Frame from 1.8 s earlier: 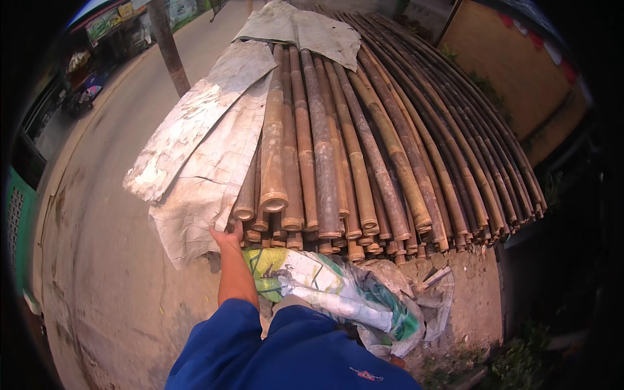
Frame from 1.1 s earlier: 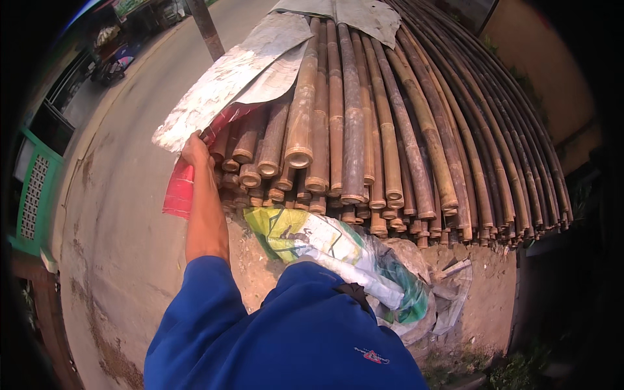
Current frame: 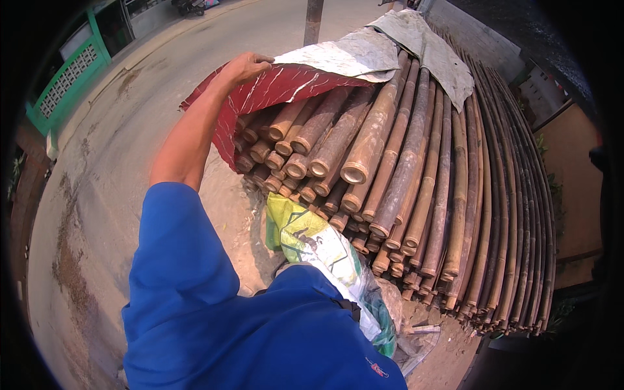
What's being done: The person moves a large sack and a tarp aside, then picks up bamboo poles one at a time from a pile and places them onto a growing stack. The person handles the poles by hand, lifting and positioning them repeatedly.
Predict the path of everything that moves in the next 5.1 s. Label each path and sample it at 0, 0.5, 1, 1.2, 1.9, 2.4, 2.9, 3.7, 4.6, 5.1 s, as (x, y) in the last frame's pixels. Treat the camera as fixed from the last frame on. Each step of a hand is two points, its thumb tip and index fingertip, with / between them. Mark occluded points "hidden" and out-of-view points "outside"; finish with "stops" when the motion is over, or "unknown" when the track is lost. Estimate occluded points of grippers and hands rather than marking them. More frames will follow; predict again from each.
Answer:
white tarp with red underside: (283, 86) (290, 81) (280, 83) (276, 84) (296, 77) (310, 58) stops
peeling white board: (327, 55) (324, 53) (319, 49) (323, 48) (329, 43) (315, 36) stops
tan bamboo pole: (287, 117) (287, 117) (287, 117) (287, 117) (287, 117) (287, 138) (283, 136) (277, 84) (278, 80) (273, 74)
left hand: (268, 67)/(270, 61) (276, 66)/(279, 57) (271, 62)/(273, 54) (267, 67)/(267, 56) (274, 53)/(263, 48) (278, 142)/(279, 141) (285, 143)/(278, 123) (268, 86)/(263, 80) (267, 83)/(266, 82) (261, 75)/(262, 79)
right hand: (364, 332)/(364, 333) (371, 319)/(370, 320) (358, 302)/(359, 303) (335, 299)/(337, 298) (298, 262)/(302, 262) (279, 151)/(289, 154) (277, 151)/(283, 148) (257, 143)/(269, 150) (263, 122)/(286, 136) (270, 115)/(268, 133)

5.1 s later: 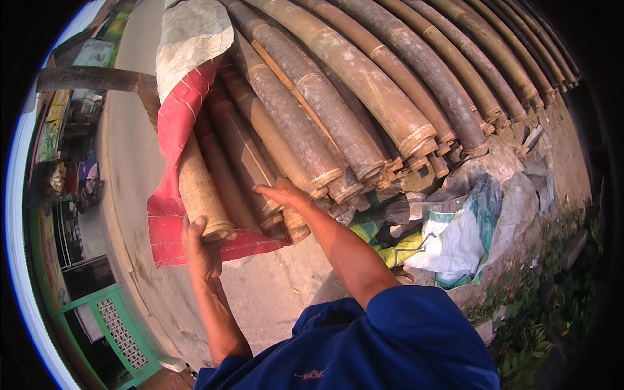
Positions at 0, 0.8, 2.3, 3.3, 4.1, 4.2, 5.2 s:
white tarp with red underside: (183, 112) (183, 112) (183, 112) (183, 112) (183, 112) (183, 112) (251, 176)
peeling white board: (148, 97) (148, 97) (135, 166) (295, 153) (374, 91) (380, 93) (281, 31)
tan bamboo pole: (200, 190) (209, 184) (295, 186) hidden hidden hidden hidden
left hand: (198, 217)/(202, 202) (214, 208)/(210, 193) (109, 192)/(111, 193) (413, 296)/(379, 248) (213, 147)/(205, 125) (191, 122)/(187, 102) (304, 182)/(290, 162)
right hand: (254, 191)/(275, 194) (260, 195)/(277, 186) (353, 204)/(357, 189) (460, 178)/(443, 147) (541, 275)/(534, 245) (538, 265)/(527, 235) (341, 234)/(358, 212)

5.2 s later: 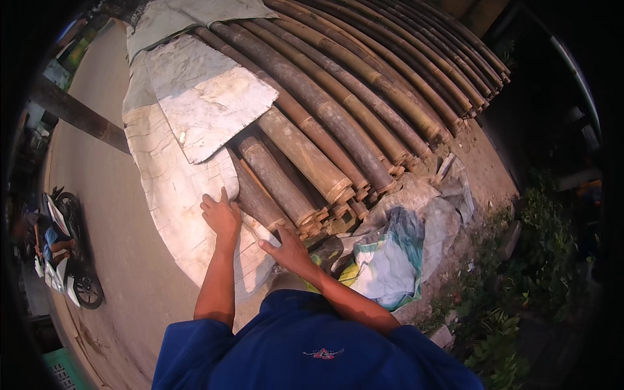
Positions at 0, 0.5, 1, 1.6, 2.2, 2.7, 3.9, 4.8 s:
white tarp with red underside: (190, 200) (234, 186) (239, 186) (227, 205) (230, 213) stops
left hand: (232, 204)/(221, 188) (273, 148)/(269, 146) (280, 250)/(259, 220) (276, 209)/(257, 197) (320, 331)/(304, 318) (352, 353)/(342, 346) (341, 352)/(329, 348) (347, 349)/(337, 337)
right hand: (265, 240)/(277, 224) (314, 204)/(326, 188) (362, 310)/(364, 306) (372, 327)/(368, 327) (400, 341)/(402, 338) (390, 354)/(396, 350) stops

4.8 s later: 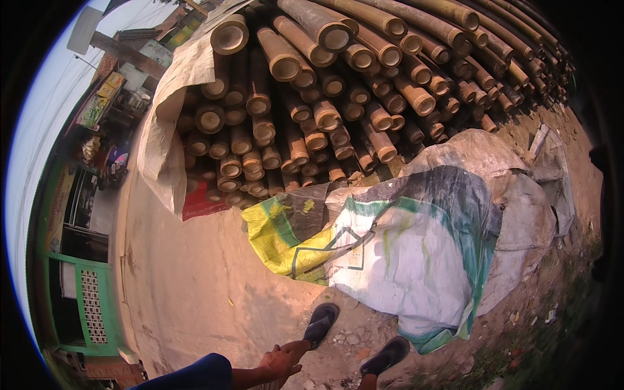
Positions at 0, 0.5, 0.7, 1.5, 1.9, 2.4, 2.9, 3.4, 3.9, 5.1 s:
left hand: (299, 369)/(299, 347) (300, 370)/(290, 356) (299, 370)/(286, 356) (297, 366)/(289, 351) (298, 367)/(294, 349) (297, 369)/(290, 351) (299, 366)/(291, 351) (352, 356)/(346, 340) (400, 261)/(388, 241) (337, 45)/(319, 31)
right hand: outside outside outside outside outside outside outside outside (439, 375)/(444, 375) (399, 93)/(412, 86)

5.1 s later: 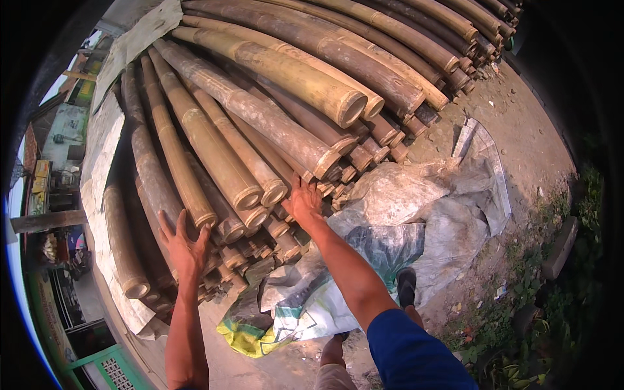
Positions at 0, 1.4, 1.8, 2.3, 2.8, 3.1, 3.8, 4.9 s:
gray mottled bamboo pole: (151, 175) (151, 175) (151, 175) (151, 175) (151, 175) (164, 168) (162, 127) (167, 127)
left hand: (207, 229)/(183, 212) (194, 221)/(175, 207) (196, 221)/(172, 209) (197, 218)/(176, 209) (197, 215)/(173, 218) (189, 210)/(192, 225) (207, 186)/(226, 192) (206, 180)/(224, 185)
right hand: (285, 200)/(297, 178) (244, 191)/(254, 151) (247, 196)/(258, 154) (246, 199)/(262, 156) (253, 197)/(270, 152) (256, 191)/(278, 162) (224, 199)/(244, 199) (231, 199)/(254, 201)

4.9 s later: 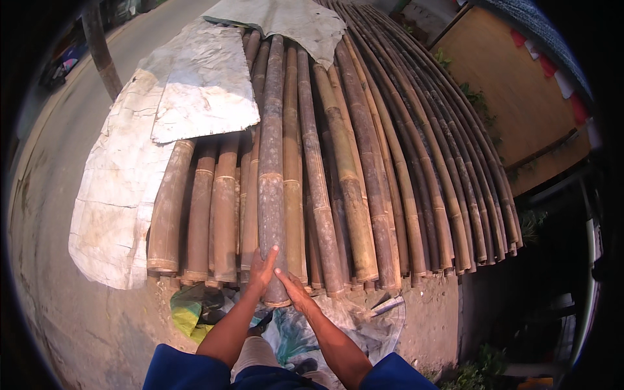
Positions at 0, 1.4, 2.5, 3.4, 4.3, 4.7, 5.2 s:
gray mottled bamboo pole: (272, 171) (376, 224) (342, 219) (396, 287) (444, 264) (471, 259) (496, 280)
left hand: (276, 248)/(268, 248) (389, 320)/(370, 310) (345, 334)/(324, 329) (384, 345)/(381, 337) (435, 332)/(426, 328) (469, 336)/(459, 337) (492, 327)/(483, 328)
right hand: (278, 270)/(275, 271) (382, 359)/(386, 353) (334, 373)/(333, 361) (389, 368)/(376, 363) (436, 346)/(426, 345) (470, 345)/(462, 346) (492, 338)/(485, 339)

